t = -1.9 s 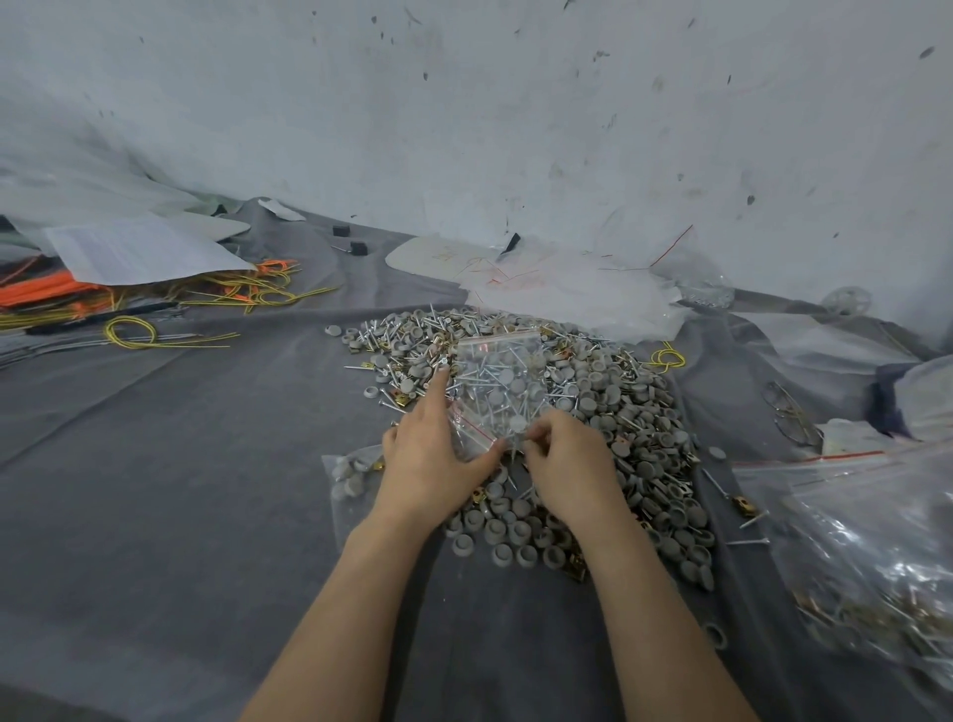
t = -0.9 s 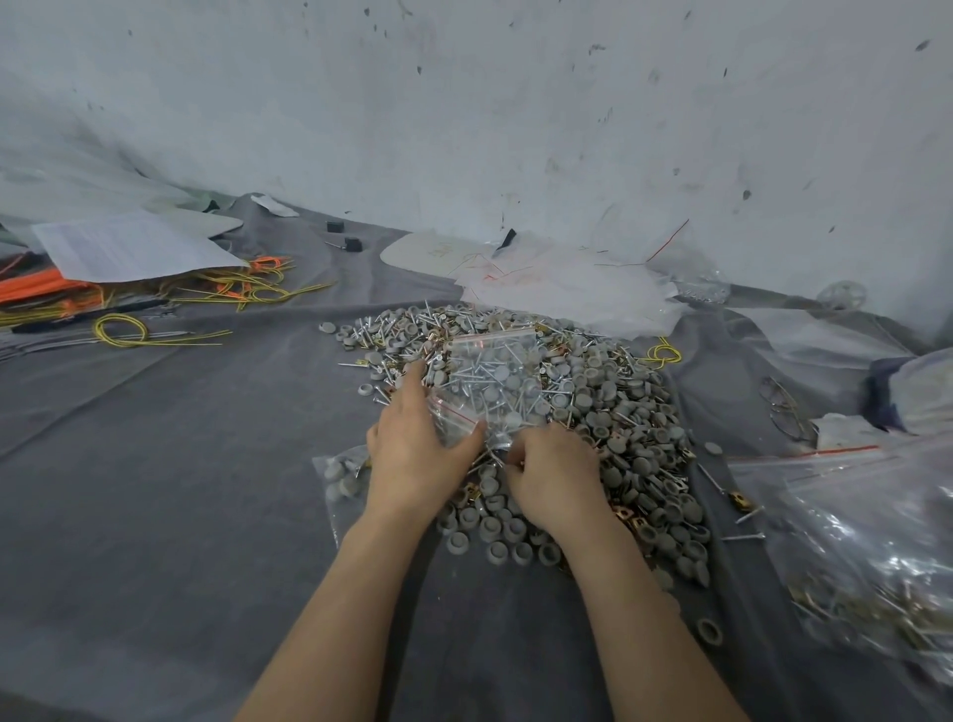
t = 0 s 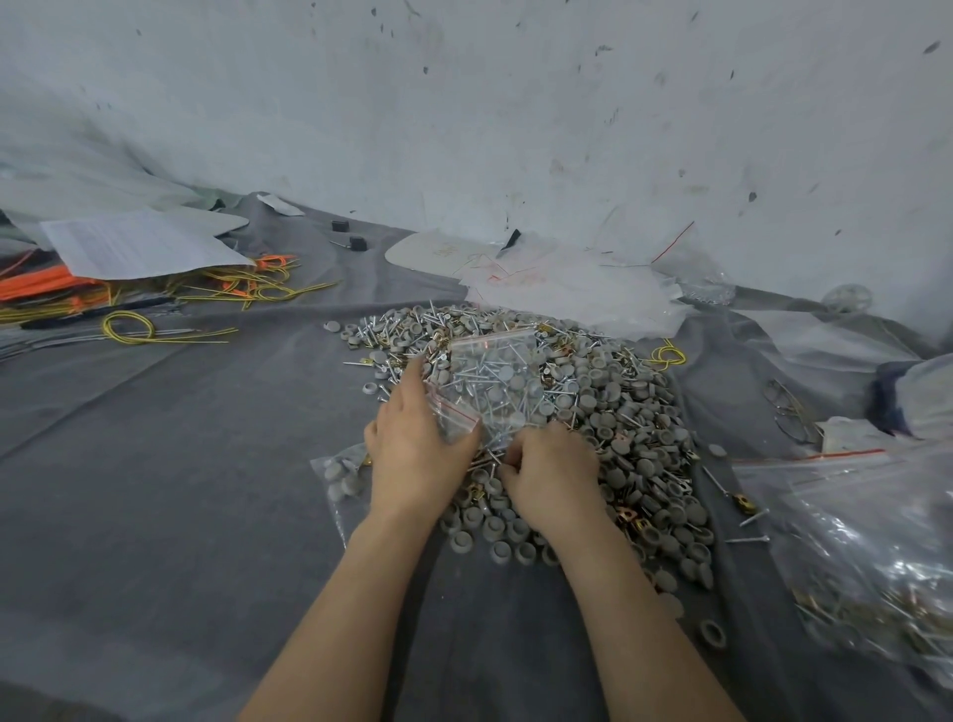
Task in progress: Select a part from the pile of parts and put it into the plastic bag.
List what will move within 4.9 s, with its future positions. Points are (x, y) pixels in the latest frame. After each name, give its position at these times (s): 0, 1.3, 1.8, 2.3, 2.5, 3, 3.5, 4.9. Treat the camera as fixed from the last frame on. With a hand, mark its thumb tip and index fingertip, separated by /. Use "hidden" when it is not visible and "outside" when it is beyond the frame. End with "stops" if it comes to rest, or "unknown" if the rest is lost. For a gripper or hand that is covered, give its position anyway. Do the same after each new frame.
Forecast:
silver screw: hidden hidden hidden hidden (519, 453) (516, 409) hidden hidden
left hand: (479, 414)/(413, 346) (474, 408)/(402, 344) (503, 453)/(461, 362) (483, 422)/(427, 350) (485, 424)/(430, 349) (494, 438)/(447, 358) (481, 424)/(424, 351) (489, 428)/(436, 356)
right hand: (502, 453)/(506, 446) (483, 460)/(486, 455) (486, 407)/(482, 398) (512, 464)/(517, 452) (517, 454)/(519, 450) (535, 395)/(531, 389) (506, 470)/(490, 466) (540, 394)/(527, 383)

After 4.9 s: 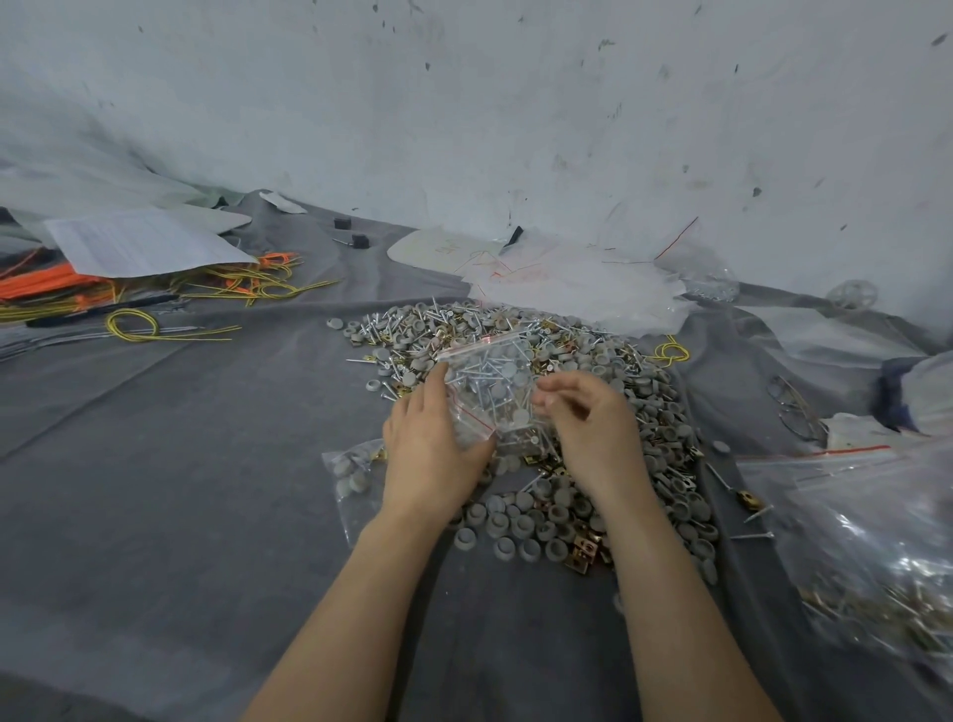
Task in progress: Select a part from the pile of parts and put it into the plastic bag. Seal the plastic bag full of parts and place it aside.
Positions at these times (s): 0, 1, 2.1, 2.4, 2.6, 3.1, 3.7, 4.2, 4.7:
clear zip bag filled with parts: (392, 470) (394, 470) (572, 363) (695, 414) (731, 426) (721, 471) (695, 467) (693, 450) (690, 456)
left hand: (492, 424)/(439, 353) (492, 425)/(439, 348) (567, 231)/(574, 242) (710, 279)/(715, 296) (739, 300)/(726, 318) (733, 330)/(717, 356) (709, 342)/(706, 360) (701, 342)/(692, 355) (704, 343)/(694, 358)
right hand: (543, 391)/(531, 380) (523, 395)/(532, 389) (647, 256)/(642, 257) (711, 293)/(700, 297) (740, 316)/(733, 323) (728, 339)/(729, 352) (702, 341)/(697, 357) (700, 337)/(699, 351) (690, 342)/(700, 352)

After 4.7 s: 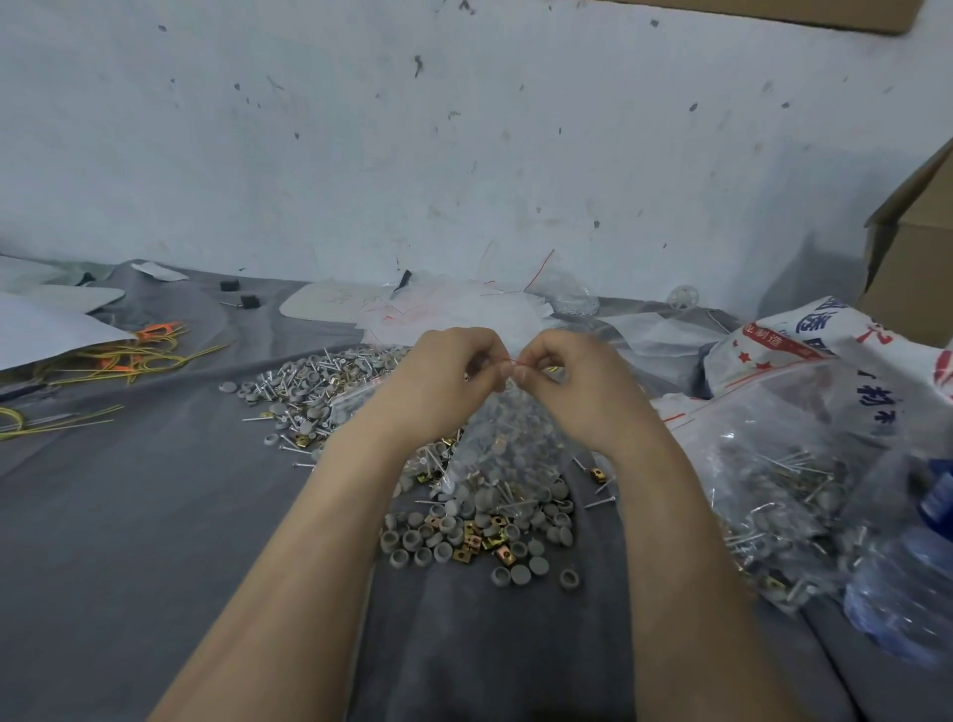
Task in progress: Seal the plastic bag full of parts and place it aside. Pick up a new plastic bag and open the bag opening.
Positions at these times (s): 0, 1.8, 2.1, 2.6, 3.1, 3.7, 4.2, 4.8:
clear zip bag filled with parts: (503, 447) (779, 524) hidden hidden hidden hidden hidden hidden
clear zip bag, nearly empty: (354, 408) (354, 408) (358, 428) (388, 388) (381, 407) (342, 397) (329, 411) (312, 426)
left hand: (512, 363)/(508, 374) (453, 363)/(453, 353) (330, 412)/(329, 407) (402, 413)/(411, 415) (367, 410)/(371, 432) (391, 410)/(380, 404) (380, 425)/(392, 422) (387, 435)/(392, 443)
right hand: (504, 363)/(510, 370) (441, 405)/(444, 395) (409, 418)/(411, 419) (424, 409)/(422, 403) (443, 406)/(435, 404) (421, 402)/(416, 406) (399, 421)/(388, 403) (380, 424)/(378, 424)

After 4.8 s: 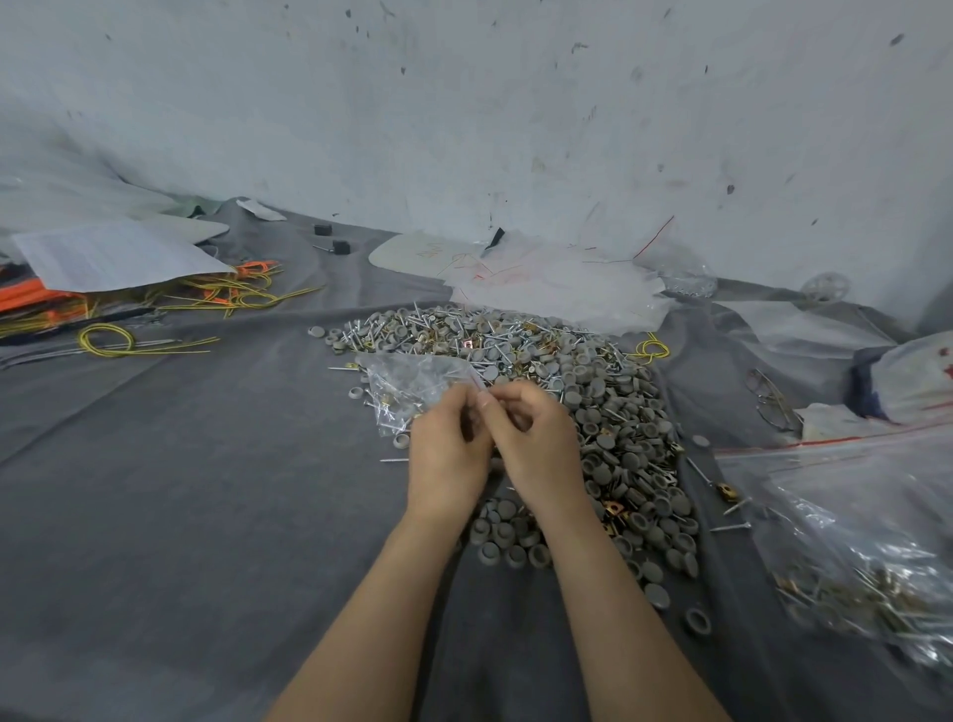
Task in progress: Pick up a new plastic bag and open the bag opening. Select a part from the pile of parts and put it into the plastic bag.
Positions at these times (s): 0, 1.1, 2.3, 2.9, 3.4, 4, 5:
clear zip bag, nearly empty: (417, 390) (438, 383) (463, 364) (509, 360) (520, 366) (416, 331) (339, 486)
left hand: (483, 407)/(491, 419) (496, 399)/(506, 420) (478, 395)/(474, 409) (540, 396)/(524, 381) (553, 362)/(563, 351) (479, 340)/(472, 355) (477, 465)/(420, 348)
right hand: (478, 395)/(477, 395) (508, 384)/(494, 398) (526, 390)/(541, 389) (579, 340)/(527, 332) (634, 347)/(537, 317) (525, 346)/(463, 357) (478, 448)/(470, 448)

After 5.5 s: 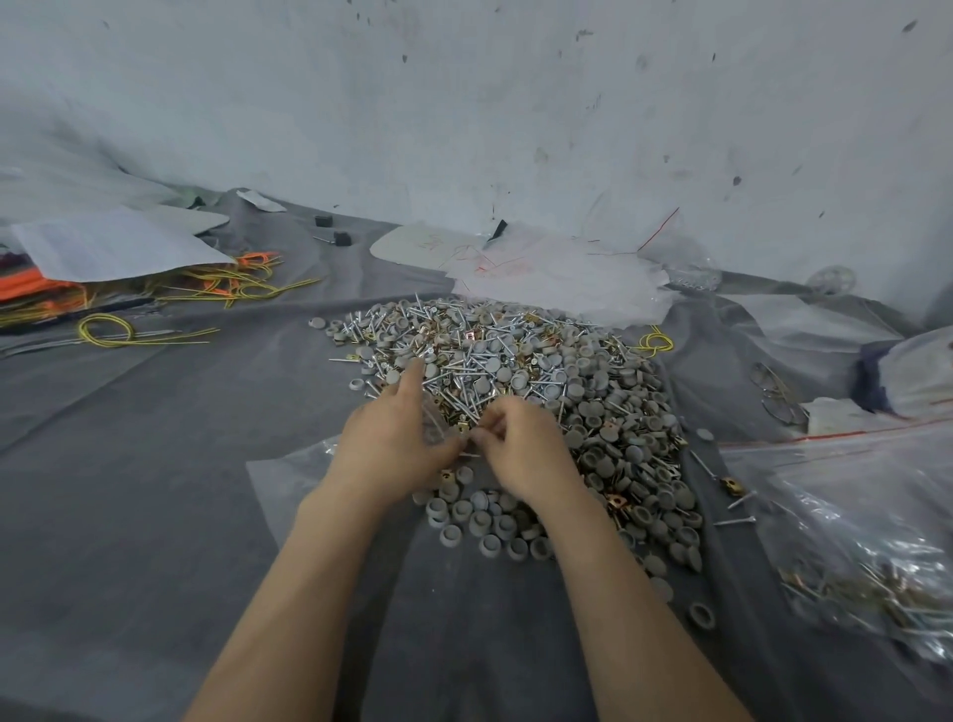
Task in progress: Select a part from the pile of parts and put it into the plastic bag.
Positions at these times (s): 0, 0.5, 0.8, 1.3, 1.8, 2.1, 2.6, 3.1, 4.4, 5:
clear zip bag, nearly empty: (335, 476) (352, 475) (358, 474) (367, 470) (370, 470) (374, 466) (367, 462) (348, 467) (361, 466) (394, 396)
left hand: (467, 431)/(418, 343) (497, 455)/(432, 353) (482, 437)/(423, 347) (481, 434)/(438, 350) (485, 436)/(444, 349) (482, 437)/(448, 350) (480, 420)/(434, 345) (447, 403)/(397, 340) (470, 420)/(429, 346) (379, 284)/(398, 284)
right hand: (473, 426)/(478, 420) (515, 395)/(510, 392) (487, 392)/(491, 388) (485, 423)/(486, 406) (508, 387)/(514, 382) (477, 392)/(466, 384) (526, 427)/(527, 379) (452, 443)/(442, 388) (496, 437)/(502, 420) (498, 405)/(502, 389)

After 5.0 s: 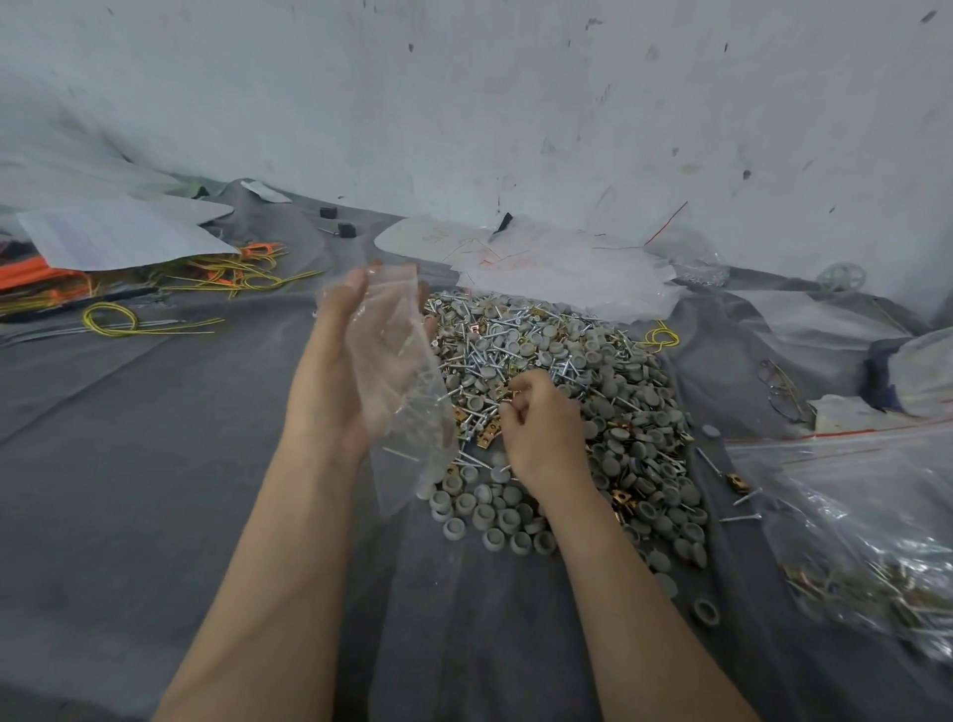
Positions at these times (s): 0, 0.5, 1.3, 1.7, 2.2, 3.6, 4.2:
clear zip bag, nearly empty: (399, 387) (389, 364) (399, 447) (371, 449) (370, 450) (378, 472) (378, 472)
square brass clip nut: hidden (508, 390) (511, 380) (438, 420) (344, 471) stops
left hand: (385, 273)/(404, 274) (414, 260)/(383, 234) (499, 416)/(481, 328) (471, 394)/(421, 322) (469, 395)/(420, 322) (493, 395)/(493, 328) (484, 411)/(489, 348)
right hand: (503, 399)/(507, 382) (512, 389)/(506, 384) (513, 378)/(515, 365) (511, 390)/(505, 385) (492, 424)/(488, 418) (493, 426)/(491, 414) (487, 429)/(486, 408)

